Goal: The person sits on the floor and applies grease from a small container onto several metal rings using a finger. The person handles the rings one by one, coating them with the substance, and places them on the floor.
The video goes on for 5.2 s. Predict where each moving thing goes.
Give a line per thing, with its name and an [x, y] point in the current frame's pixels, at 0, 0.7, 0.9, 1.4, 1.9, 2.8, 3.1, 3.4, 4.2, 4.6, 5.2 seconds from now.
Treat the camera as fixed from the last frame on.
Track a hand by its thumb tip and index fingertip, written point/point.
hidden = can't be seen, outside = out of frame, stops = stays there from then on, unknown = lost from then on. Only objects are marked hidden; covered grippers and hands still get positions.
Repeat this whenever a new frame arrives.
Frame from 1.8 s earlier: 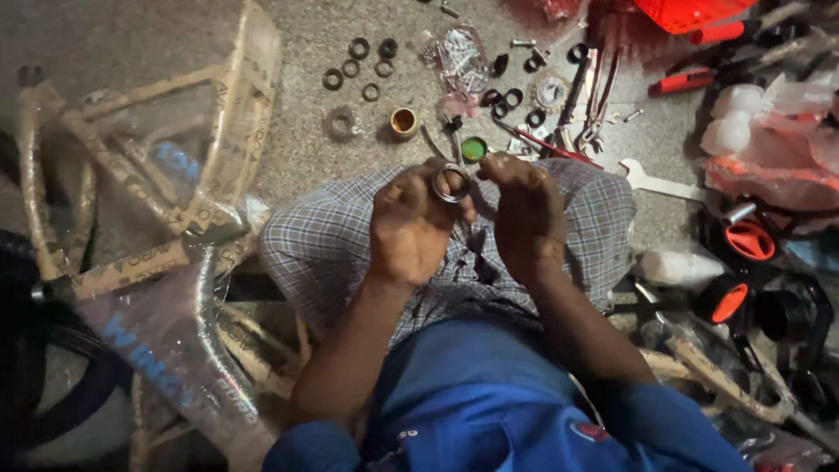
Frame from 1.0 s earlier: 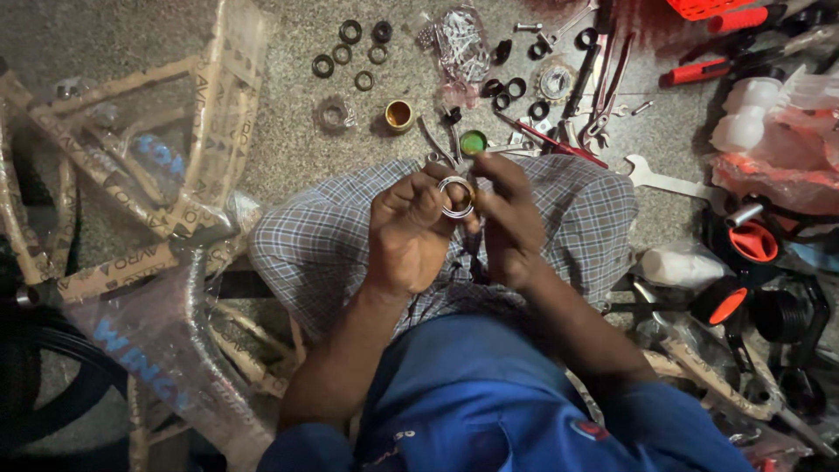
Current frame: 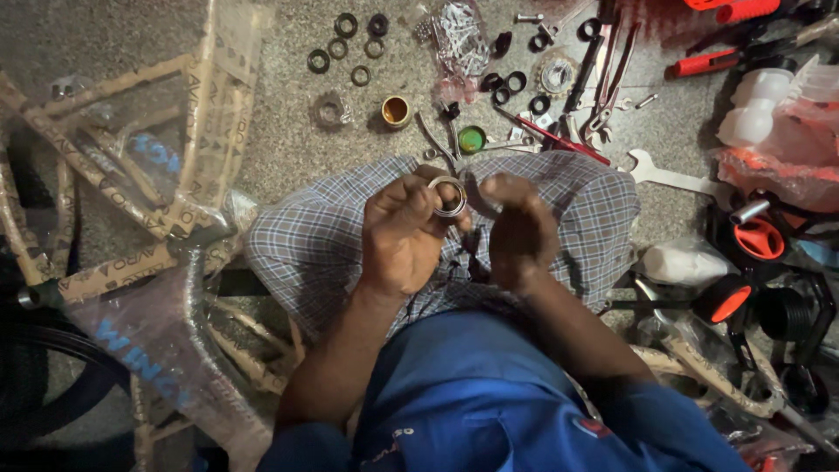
shiny metal bearing ring: [446, 197] [461, 206] [460, 207] [458, 207] [460, 207] [466, 231] [466, 236] [465, 235] [464, 216] [462, 222] [458, 210]
left hand: [419, 191]/[438, 198] [427, 191]/[454, 204] [425, 191]/[452, 202] [422, 194]/[446, 214] [423, 202]/[452, 199] [437, 206]/[463, 211] [439, 203]/[476, 212] [437, 201]/[470, 222] [432, 210]/[459, 210] [433, 205]/[451, 222] [433, 209]/[447, 216]
right hand: [529, 273]/[523, 194] [552, 223]/[464, 173] [542, 234]/[474, 188] [552, 227]/[496, 197] [516, 279]/[531, 198] [510, 284]/[486, 200] [517, 284]/[480, 205] [519, 293]/[485, 223] [528, 299]/[533, 227] [518, 286]/[523, 217] [507, 297]/[522, 237]

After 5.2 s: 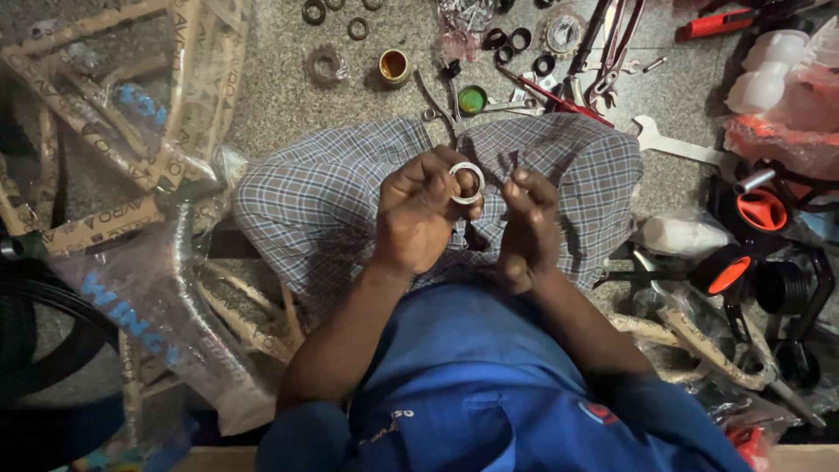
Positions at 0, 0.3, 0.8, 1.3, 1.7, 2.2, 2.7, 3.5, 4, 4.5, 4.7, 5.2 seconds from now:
shiny metal bearing ring: [464, 182] [455, 176] [373, 70] [329, 14] stops
small yellow grease container: [393, 66] [393, 66] [393, 66] [393, 66] [393, 66] [381, 53] [389, 28] [403, 35] [461, 49] stops
left hand: [439, 180]/[453, 188] [433, 169]/[444, 183] outside [311, 7]/[310, 15] [367, 81]/[350, 35] [394, 59]/[372, 31] [403, 38]/[374, 3] [416, 48]/outside [462, 59]/[465, 17] [474, 63]/[462, 11] [472, 61]/[461, 8] [472, 66]/[457, 4]
right hand: [512, 275]/[533, 213] [481, 269]/[495, 215] [538, 21]/[518, 3] [485, 33]/[480, 14] [470, 43]/[472, 19] [476, 53]/[485, 18] [463, 155]/[484, 132] [453, 129]/[477, 96] [514, 40]/[542, 18] [502, 45]/[528, 22] [503, 47]/[526, 25] [501, 45]/[524, 18]

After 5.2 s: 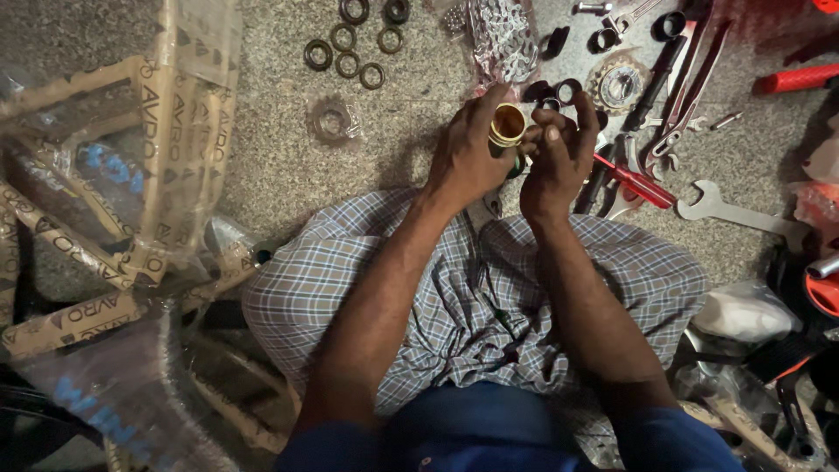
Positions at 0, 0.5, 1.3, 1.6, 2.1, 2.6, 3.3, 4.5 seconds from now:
small yellow grease container: [507, 125] [500, 125] [510, 131] [505, 130] [508, 129] [503, 128] [456, 102] [425, 120]
left hand: [514, 148]/[503, 82] [509, 139]/[495, 84] [518, 147]/[508, 87] [511, 146]/[502, 88] [514, 150]/[504, 87] [513, 148]/[501, 87] [471, 114]/[441, 58] [369, 100]/[345, 52]

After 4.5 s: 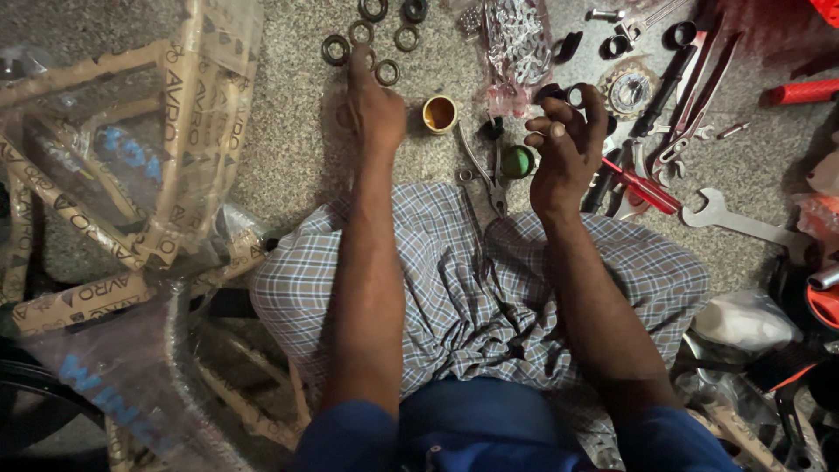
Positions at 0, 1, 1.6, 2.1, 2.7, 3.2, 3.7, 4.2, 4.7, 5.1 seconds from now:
shiny metal bearing ring: [364, 58] [383, 58] [393, 58] [391, 60] [354, 58] stops
thin dark metal ring: [387, 72] [387, 72] [387, 72] [387, 72] [387, 72] [406, 83] [413, 64] stops
left hand: [381, 93]/[359, 44] [390, 98]/[386, 50] [398, 99]/[397, 49] [368, 87]/[354, 41] [373, 89]/[352, 41] [401, 100]/[389, 58] [397, 94]/[374, 52] [394, 91]/[379, 45] [378, 30]/outside [381, 37]/outside

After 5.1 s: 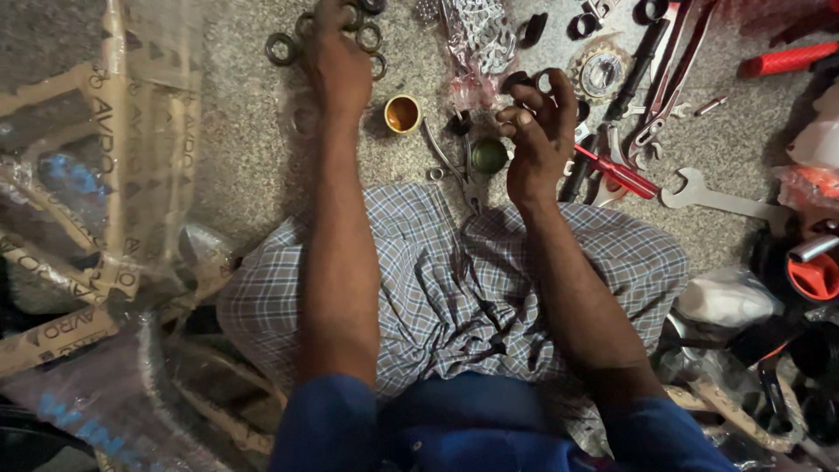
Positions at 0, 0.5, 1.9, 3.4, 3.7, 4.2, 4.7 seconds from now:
paper-wrapped bicycle fork: [745, 413] [745, 413] [745, 413] [745, 413] [745, 413] [745, 413] [754, 398]
left hand: [342, 38]/outside [361, 116]/[358, 70] [397, 64]/[383, 22] [517, 123]/[531, 84] [525, 165]/[536, 128] [512, 170]/[520, 135] [523, 169]/[531, 140]
right hand: [523, 117]/[554, 71] [519, 115]/[551, 69] [406, 235]/[416, 185] [587, 173]/[649, 136] [570, 155]/[625, 124] [652, 197]/[732, 181] [780, 398]/outside

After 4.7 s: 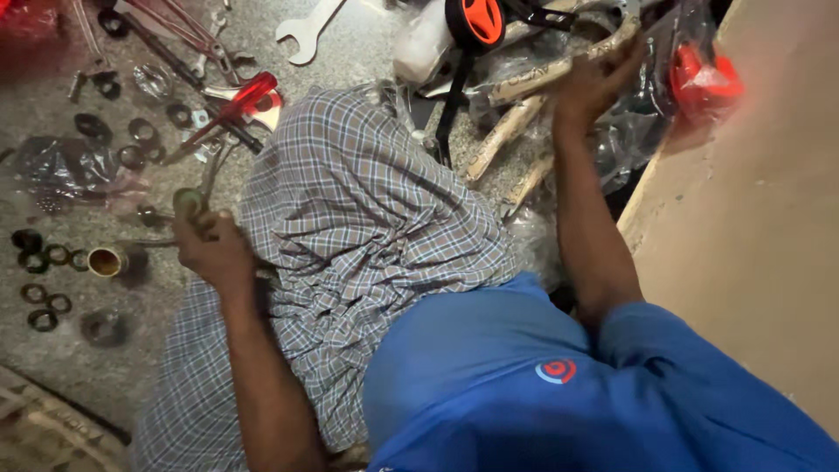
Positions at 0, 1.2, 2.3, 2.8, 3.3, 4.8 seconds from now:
paper-wrapped bicycle fork: [577, 76] hidden [246, 50] [264, 41] hidden [242, 33]
left hand: [223, 216]/[193, 200] [45, 373]/[5, 383] [62, 316]/[28, 326] [208, 251]/[191, 240] [130, 214]/[120, 200] [41, 183]/[29, 181]

